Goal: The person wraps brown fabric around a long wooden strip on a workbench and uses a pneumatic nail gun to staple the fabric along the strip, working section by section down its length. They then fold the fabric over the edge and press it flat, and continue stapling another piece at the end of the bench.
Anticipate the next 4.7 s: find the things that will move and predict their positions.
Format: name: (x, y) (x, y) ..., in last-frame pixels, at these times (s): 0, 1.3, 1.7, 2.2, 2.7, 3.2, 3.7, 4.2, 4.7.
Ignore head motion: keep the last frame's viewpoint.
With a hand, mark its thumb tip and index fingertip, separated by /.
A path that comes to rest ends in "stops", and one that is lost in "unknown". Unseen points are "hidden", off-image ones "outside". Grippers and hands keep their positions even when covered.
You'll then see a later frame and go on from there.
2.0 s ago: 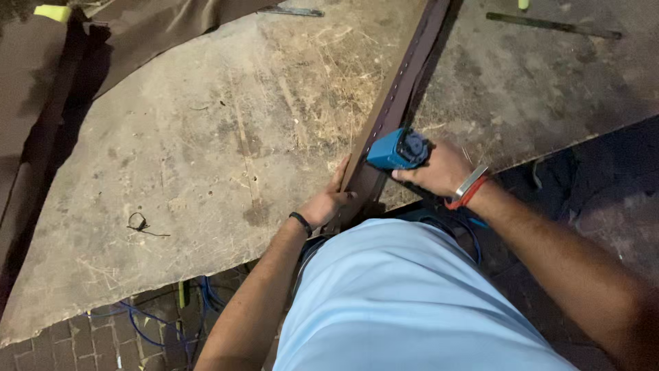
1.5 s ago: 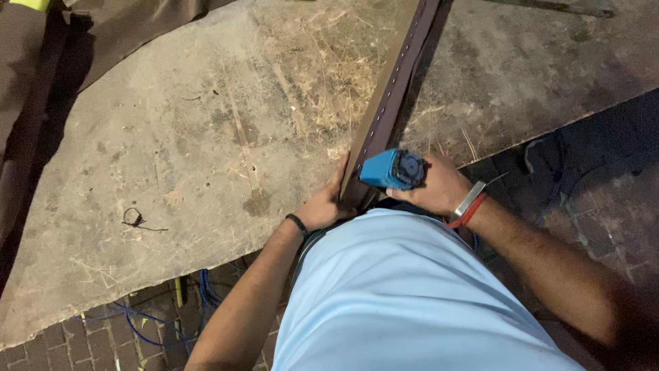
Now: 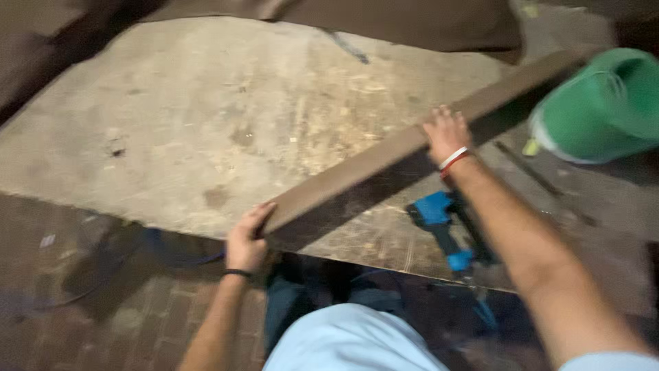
wooden strip wrapped in brown fabric: (412, 144) (263, 102) (322, 161) (367, 185) (370, 185) (371, 179) (369, 172) (356, 177) (356, 172)
blue pneumatic staple gun: (445, 227) (445, 227) (445, 227) (445, 227) (445, 227) (445, 227) (445, 227) (444, 245) (474, 164)
left hand: (256, 236)/(272, 205) (223, 182)/(234, 163) (302, 180)/(312, 152) (327, 237)/(333, 184) (346, 220)/(354, 176) (426, 132)/(428, 117) (425, 132)/(427, 111) (412, 139)/(429, 107) (407, 139)/(428, 107)
right hand: (434, 142)/(423, 122) (264, 73)/(286, 81) (291, 207)/(300, 214) (436, 124)/(426, 139) (456, 128)/(442, 139) (445, 131)/(432, 135) (442, 121)/(430, 123) (402, 251)/(434, 239) (454, 178)/(462, 189)

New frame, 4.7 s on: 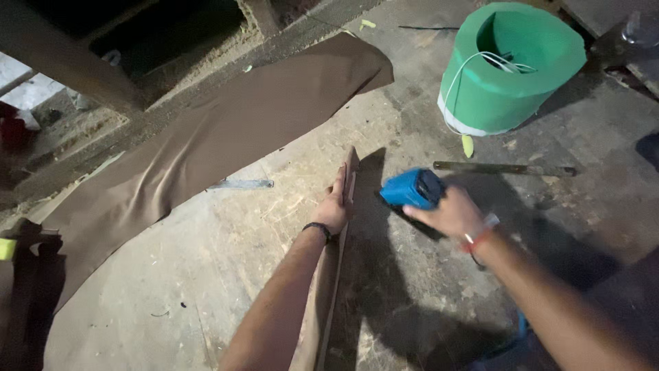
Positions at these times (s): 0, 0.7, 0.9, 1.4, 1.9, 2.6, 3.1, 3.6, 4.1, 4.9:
wooden strip wrapped in brown fabric: (327, 273) (327, 274) (327, 272) (328, 275) (329, 280) (347, 288) (328, 289) (319, 276) stops
blue pneumatic staple gun: (417, 194) (382, 171) (381, 177) (383, 176) (395, 193) (419, 206) (419, 206) (419, 206) (408, 188) (363, 189)
left hand: (346, 205)/(340, 165) (341, 213)/(335, 169) (344, 212)/(336, 170) (344, 213)/(338, 169) (349, 211)/(337, 169) (339, 274)/(332, 247) (338, 239)/(327, 209) (334, 227)/(319, 191) stops
right hand: (411, 213)/(427, 214) (380, 188)/(390, 177) (380, 196)/(388, 186) (380, 196)/(394, 187) (394, 209)/(407, 184) (375, 213)/(366, 209) (351, 205)/(343, 215) (336, 206)/(339, 209) (414, 208)/(426, 181) (361, 208)/(369, 193)

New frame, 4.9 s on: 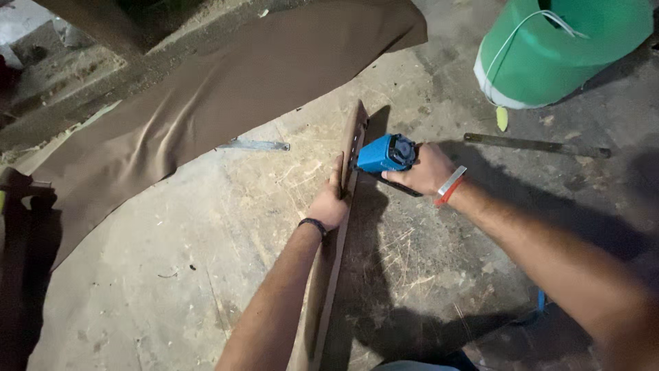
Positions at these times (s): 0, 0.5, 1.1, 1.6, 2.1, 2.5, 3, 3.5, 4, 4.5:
wooden strip wrapped in brown fabric: (329, 247) (329, 250) (342, 261) (341, 255) (329, 258) (322, 256) (324, 250) (321, 254) (323, 255) (336, 238)
blue pneumatic staple gun: (389, 157) (382, 176) (427, 187) (427, 187) (427, 187) (421, 180) (381, 180) (372, 187) (368, 195) (423, 197)
left hand: (345, 197)/(337, 154) (345, 201)/(334, 155) (364, 184)/(347, 156) (336, 241)/(328, 217) (344, 212)/(329, 179) (334, 216)/(321, 173) (331, 218)/(321, 173) (329, 220)/(323, 172) (334, 219)/(319, 170) (360, 186)/(331, 149)
right hand: (385, 177)/(393, 161) (382, 196)/(394, 188) (363, 199)/(355, 200) (365, 203)/(354, 206) (350, 199)/(342, 202) (400, 203)/(420, 167) (376, 197)/(382, 185) (371, 205)/(383, 199) (371, 216)/(386, 210) (373, 207)/(371, 205)

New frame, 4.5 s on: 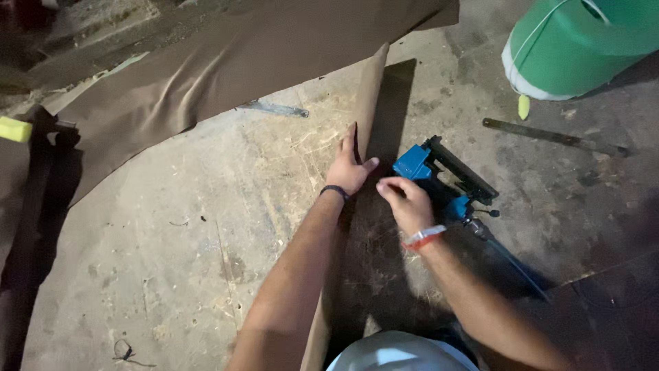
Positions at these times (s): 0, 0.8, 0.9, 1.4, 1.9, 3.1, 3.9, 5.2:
wooden strip wrapped in brown fabric: (345, 211) (341, 204) (343, 197) (339, 194) (335, 200) (333, 212) (341, 199) (342, 178)
blue pneumatic staple gun: (438, 177) (438, 177) (438, 177) (438, 177) (417, 161) (373, 177) (418, 190) (418, 190)
left hand: (374, 163)/(350, 123) (342, 215)/(329, 189) (345, 205)/(330, 177) (342, 198)/(331, 156) (342, 193)/(330, 148) (338, 202)/(329, 152) (334, 227)/(323, 203) (341, 196)/(333, 161)
right hand: (385, 184)/(383, 184) (363, 168)/(359, 181) (359, 169)/(355, 183) (341, 168)/(349, 178) (413, 182)/(431, 161) (377, 198)/(392, 192) (354, 167)/(348, 173) (347, 201)/(339, 201)

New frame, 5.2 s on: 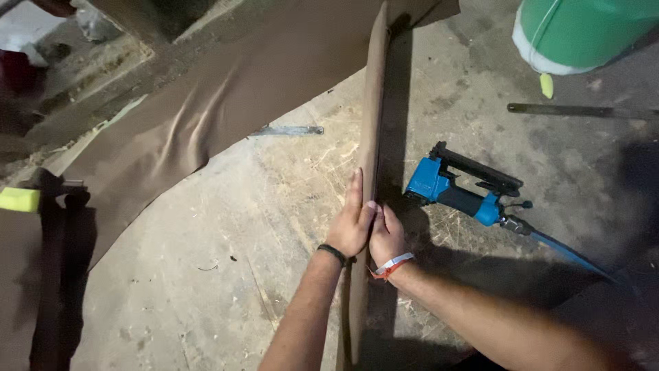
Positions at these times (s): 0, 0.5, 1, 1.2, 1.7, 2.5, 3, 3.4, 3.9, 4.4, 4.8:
wooden strip wrapped in brown fabric: (368, 185) (367, 190) (363, 191) (363, 192) (360, 197) (361, 197) (369, 207) (370, 232) (376, 232) (361, 215) (361, 209)
blue pneumatic staple gun: (458, 188) (452, 185) (424, 168) (414, 159) (405, 176) (436, 182) (472, 198) stops
left hand: (372, 204)/(356, 169) (371, 208)/(354, 162) (362, 209)/(354, 159) (361, 208)/(351, 162) (361, 210)/(351, 162) (360, 209)/(348, 159) (378, 185)/(356, 157) (362, 277)/(351, 244) (372, 282)/(355, 243) (363, 241)/(348, 206) (363, 233)/(346, 193)
right hand: (376, 208)/(367, 209) (438, 219)/(459, 174) (421, 189)/(431, 176) (413, 180)/(423, 170) (406, 201)/(416, 192) (435, 199)/(442, 171) (377, 213)/(361, 219) (387, 206)/(394, 207) (395, 209)/(386, 213) (377, 212)/(365, 217) (367, 207)/(361, 216)

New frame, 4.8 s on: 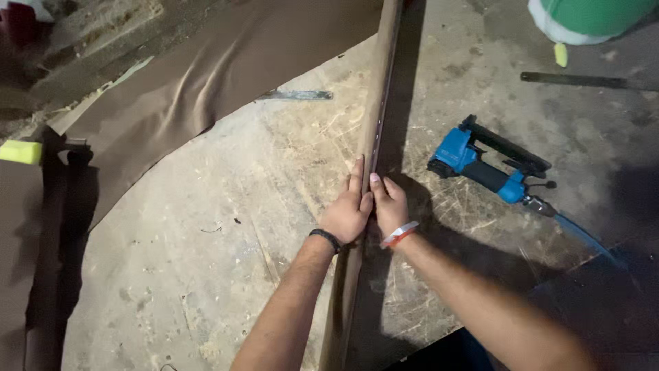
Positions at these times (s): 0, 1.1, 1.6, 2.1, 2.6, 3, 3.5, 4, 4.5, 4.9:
wooden strip wrapped in brown fabric: (368, 175) (359, 175) (355, 195) (372, 186) (373, 213) (373, 200) (372, 186) (365, 185) stops
blue pneumatic staple gun: (484, 162) (410, 155) (403, 187) (476, 182) (476, 182) (476, 182) (476, 182) (448, 167) (415, 174) (415, 175)
left hand: (369, 198)/(353, 158) (360, 199)/(350, 153) (353, 206)/(346, 153) (387, 183)/(368, 138) (352, 248)/(352, 221) (372, 222)/(360, 187) (372, 210)/(363, 171) (368, 205)/(355, 161) (362, 205)/(354, 160) (363, 208)/(359, 159)
right hand: (374, 174)/(367, 184) (407, 176)/(418, 168) (402, 207)/(411, 196) (413, 217)/(423, 197) (398, 195)/(386, 203) (389, 196)/(377, 203) (376, 188)/(376, 192) (451, 193)/(464, 166) (412, 195)/(421, 179) (413, 196)/(421, 179)

